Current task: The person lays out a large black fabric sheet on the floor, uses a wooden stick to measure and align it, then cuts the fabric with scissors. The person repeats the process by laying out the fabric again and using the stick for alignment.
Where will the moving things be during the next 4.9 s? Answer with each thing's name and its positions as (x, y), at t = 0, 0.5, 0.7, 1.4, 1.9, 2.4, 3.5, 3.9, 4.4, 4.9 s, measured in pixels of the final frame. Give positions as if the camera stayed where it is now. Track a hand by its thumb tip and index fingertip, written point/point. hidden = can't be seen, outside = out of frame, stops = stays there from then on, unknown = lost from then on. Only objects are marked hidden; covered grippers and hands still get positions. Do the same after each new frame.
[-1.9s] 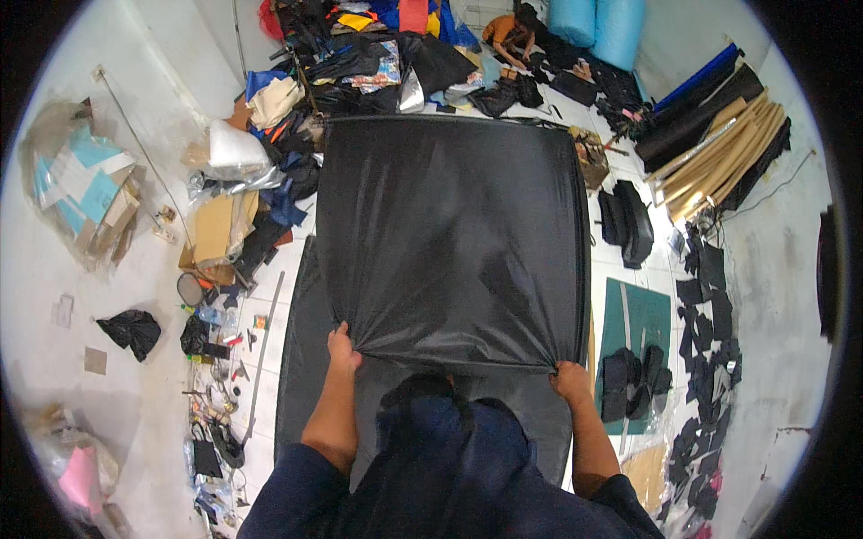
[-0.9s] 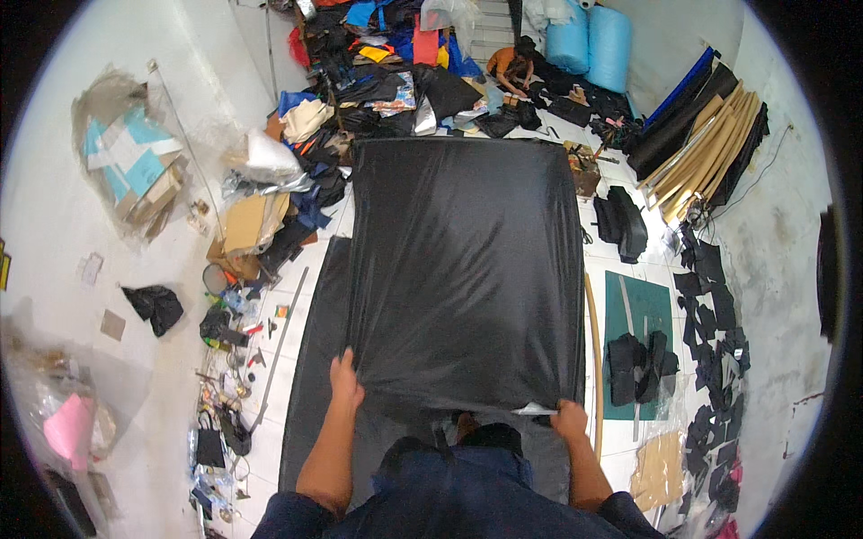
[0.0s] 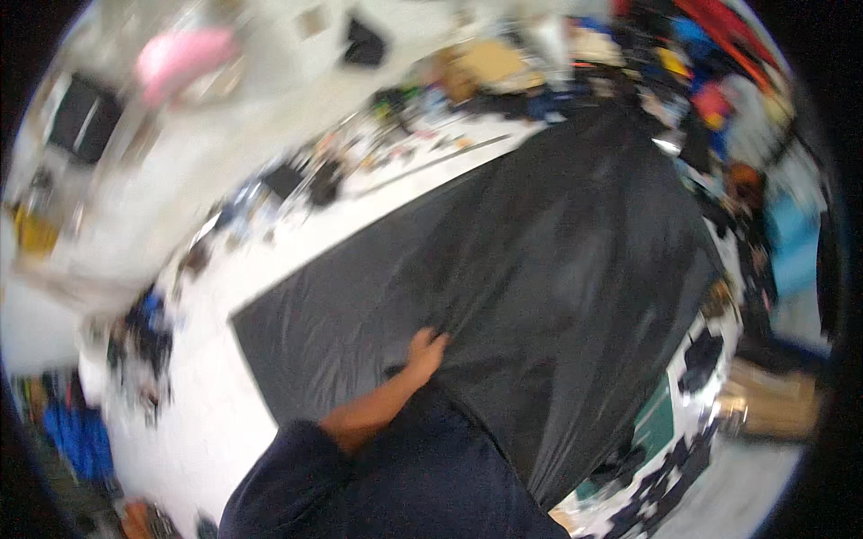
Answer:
large black fabric sheet with silver underside: (573, 290) (559, 314) (585, 334) (479, 381) (466, 410) (462, 471) (301, 481) (295, 502) (318, 508) (319, 485)
left hand: (447, 338)/(440, 339) (461, 330)/(454, 328) (472, 315)/(473, 319) (276, 394)/(282, 384) (281, 415)/(281, 411) (268, 432)/(263, 436) (214, 422)/(214, 408) (207, 406)/(211, 398) (223, 402)/(223, 395) (228, 404)/(228, 403)
right hand: (533, 491)/(542, 489) (562, 493)/(570, 487) (561, 485)/(569, 479) (353, 528)/(362, 528) outside outside outside outside outside (334, 534)/(335, 537)

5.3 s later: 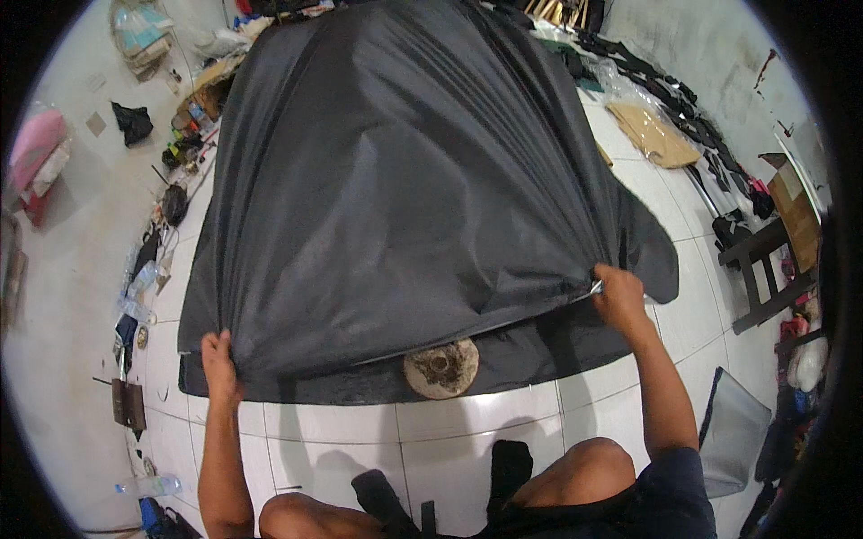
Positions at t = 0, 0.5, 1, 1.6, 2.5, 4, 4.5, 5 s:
large black fabric sheet with silver underside: (411, 175) (396, 206) (375, 214) (354, 210) (323, 219) (404, 205) stops
left hand: (222, 332)/(220, 346) (305, 453)/(299, 459) (281, 418)/(276, 419) (228, 377)/(214, 379) (188, 388)/(183, 385) (230, 393)/(234, 389) (234, 408)/(240, 402) (218, 409)/(228, 409)
right hand: (598, 294)/(600, 283) (594, 423)/(607, 421) (620, 381)/(626, 370) (649, 312)/(653, 304) (642, 325)/(644, 311) (631, 376)/(637, 361) (629, 376)/(634, 368) (586, 350)/(574, 344)

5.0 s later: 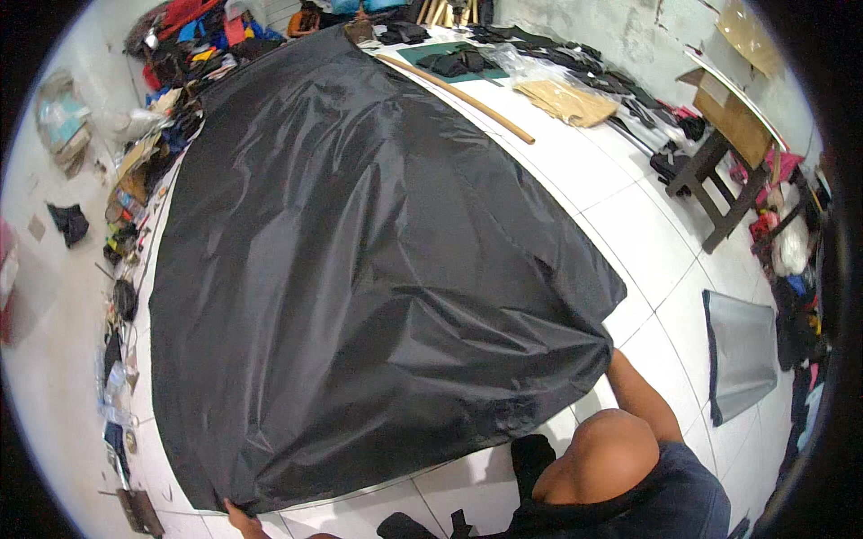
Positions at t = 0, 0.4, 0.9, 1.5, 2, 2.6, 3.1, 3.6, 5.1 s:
large black fabric sheet with silver underside: (344, 243) (285, 233) (267, 221) (262, 234) (266, 195) stops
long tan wooden stick: (458, 92) (458, 92) (458, 92) (458, 92) (458, 92) (458, 92) (464, 81) (447, 113) (486, 119)
left hand: (223, 494)/(233, 491) (240, 484)/(243, 487) (322, 340)/(303, 325) (303, 360)/(281, 351) (393, 227)/(372, 217) (443, 190)/(418, 180) (443, 194)/(419, 187) (445, 195)/(420, 189) (444, 189)/(418, 181)
right hand: (566, 324)/(552, 322) (445, 368)/(428, 344) (387, 408)/(365, 383) (527, 261)/(536, 242) (525, 274)/(533, 253) (541, 229)/(550, 226) (512, 137)/(518, 130) (542, 197)/(544, 181) (533, 258)/(536, 243)

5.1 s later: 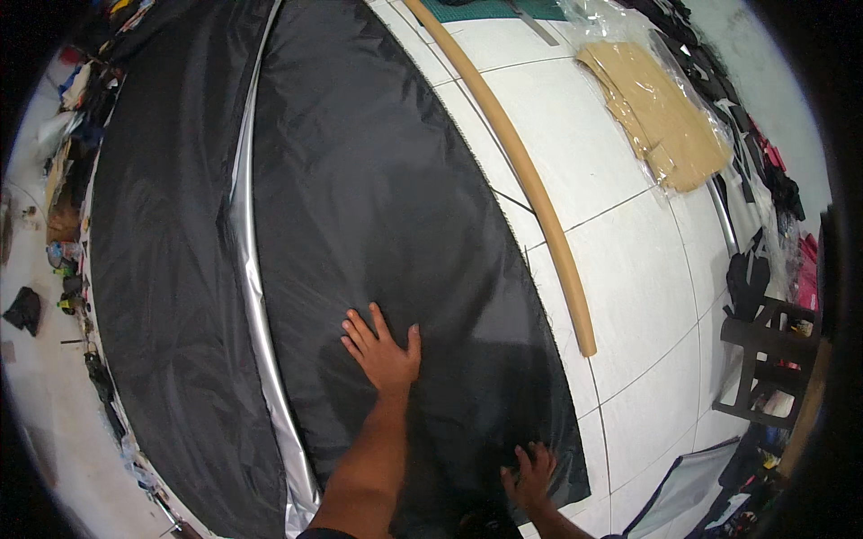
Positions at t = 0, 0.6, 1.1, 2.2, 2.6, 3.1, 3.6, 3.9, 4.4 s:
large black fabric sheet with silver underside: (182, 256) (182, 256) (192, 303) (219, 372) (247, 342) (251, 324) (238, 335) (247, 313) (254, 325)
left hand: (414, 327)/(371, 306) (340, 399)/(318, 383) (293, 515)/(265, 507) outside/(226, 525) (253, 525)/(253, 518) (268, 523)/(242, 516) (249, 523)/(241, 520) (270, 529)/(258, 524) (253, 526)/(243, 522)
right hand: (509, 464)/(521, 444) (501, 454)/(517, 435) (503, 445)/(521, 426) (529, 522)/(528, 503) (611, 489)/(619, 466) (532, 533)/(547, 487) (521, 533)/(531, 482) (530, 483)/(534, 447) (541, 489)/(555, 480)

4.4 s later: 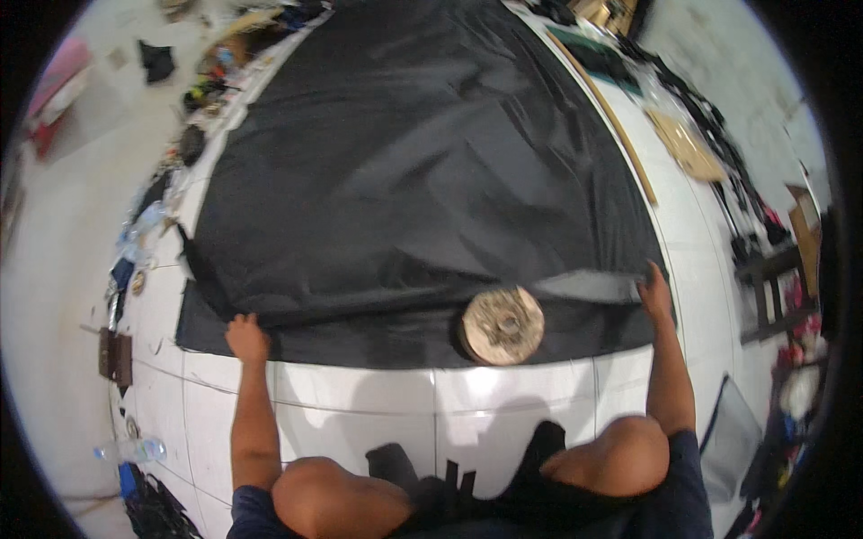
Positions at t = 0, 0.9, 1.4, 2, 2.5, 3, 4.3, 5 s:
large black fabric sheet with silver underside: (425, 155) (439, 192) (433, 203) (451, 210) (462, 178) (468, 154) (484, 189) (485, 203)
red cement-filled can weight: (502, 325) (502, 325) (495, 361) (504, 428) stops
left hand: (258, 334)/(251, 320) (265, 347)/(263, 352) (292, 341)/(293, 342) (285, 347)/(287, 346) (274, 342)/(264, 339) (220, 266)/(220, 269) (284, 337)/(271, 348) (317, 340)/(294, 318)
right hand: (640, 287)/(650, 265) (540, 328)/(554, 307) (495, 378)/(515, 368) (567, 353)/(573, 361) (625, 353)/(627, 363) (658, 227)/(655, 231) (656, 328)/(664, 328) (623, 296)/(641, 288)

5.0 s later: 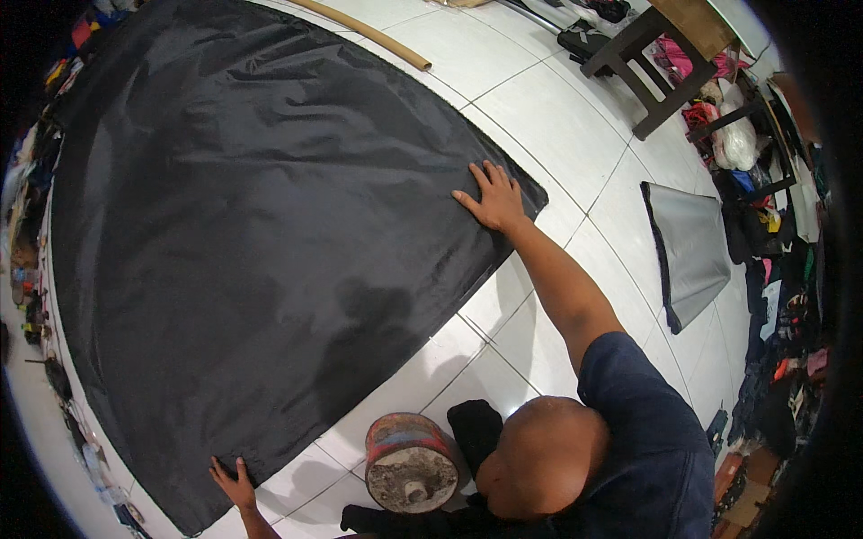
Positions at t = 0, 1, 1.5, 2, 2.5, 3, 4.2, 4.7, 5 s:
large black fabric sheet with silver underside: (249, 216) (222, 306) (222, 306) (222, 306) (180, 339) (181, 351) (168, 350) (211, 331) (211, 331)
left hand: (238, 461)/(212, 457) (244, 447)/(213, 450) (221, 456)/(200, 465) (190, 486)/(180, 495) (190, 511)/(190, 514) (185, 512)/(183, 512) (184, 492)/(176, 514) (244, 425)/(210, 413) (246, 431)/(209, 416)
right hand: (455, 196)/(475, 165) (401, 284)/(392, 246) (403, 275)/(394, 236) (414, 268)/(403, 222) (412, 278)/(405, 219) (416, 274)/(409, 215) (415, 279)/(408, 224) (394, 296)/(391, 244) (376, 262)/(378, 211)

